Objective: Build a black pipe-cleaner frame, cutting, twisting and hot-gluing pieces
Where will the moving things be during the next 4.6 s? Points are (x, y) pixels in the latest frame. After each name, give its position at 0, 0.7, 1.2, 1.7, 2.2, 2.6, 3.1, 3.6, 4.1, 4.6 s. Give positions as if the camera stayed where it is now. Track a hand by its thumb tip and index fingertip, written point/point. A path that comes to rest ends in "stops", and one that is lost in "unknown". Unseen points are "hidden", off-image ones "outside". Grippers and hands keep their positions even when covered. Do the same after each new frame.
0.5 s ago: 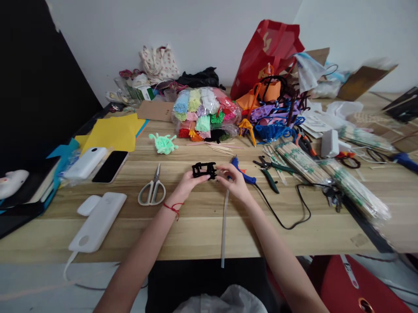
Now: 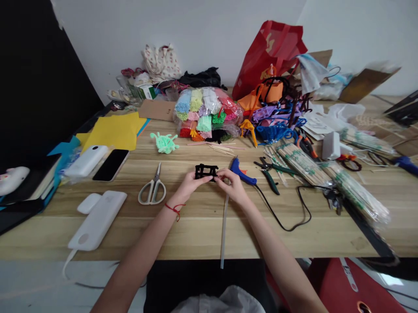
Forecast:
black pipe-cleaner frame: (206, 172) (206, 171) (207, 172) (206, 173) (207, 173) (204, 170) (202, 168) (200, 167) stops
left hand: (212, 179)/(213, 173) (212, 178)/(213, 172) (210, 177)/(212, 171) (211, 184)/(213, 174) (210, 178)/(212, 175) (211, 177)/(209, 174) (210, 177)/(208, 172) (208, 174)/(206, 170) stops
right hand: (216, 179)/(216, 179) (215, 181)/(216, 179) (216, 183)/(213, 180) (217, 185)/(214, 183) (217, 186)/(213, 184) (235, 177)/(234, 161) unknown

